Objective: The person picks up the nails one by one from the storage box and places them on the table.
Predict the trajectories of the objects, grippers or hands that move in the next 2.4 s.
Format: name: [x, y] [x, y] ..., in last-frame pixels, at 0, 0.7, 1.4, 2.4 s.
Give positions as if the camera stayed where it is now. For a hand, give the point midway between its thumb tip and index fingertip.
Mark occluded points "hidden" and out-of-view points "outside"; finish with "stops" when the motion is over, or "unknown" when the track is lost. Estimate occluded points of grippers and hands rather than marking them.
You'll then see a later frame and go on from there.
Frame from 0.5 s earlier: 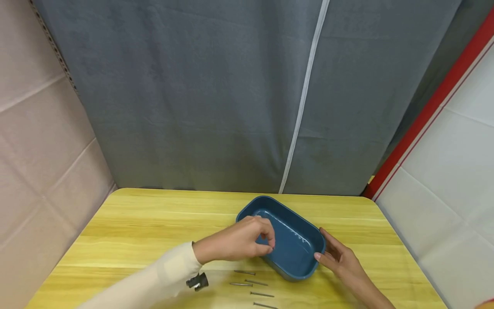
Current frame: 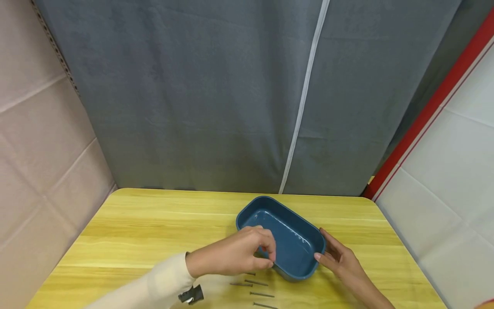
small gray metal nail: [274, 264] [274, 285] hidden hidden
left hand: [273, 268] [273, 290] outside [254, 305]

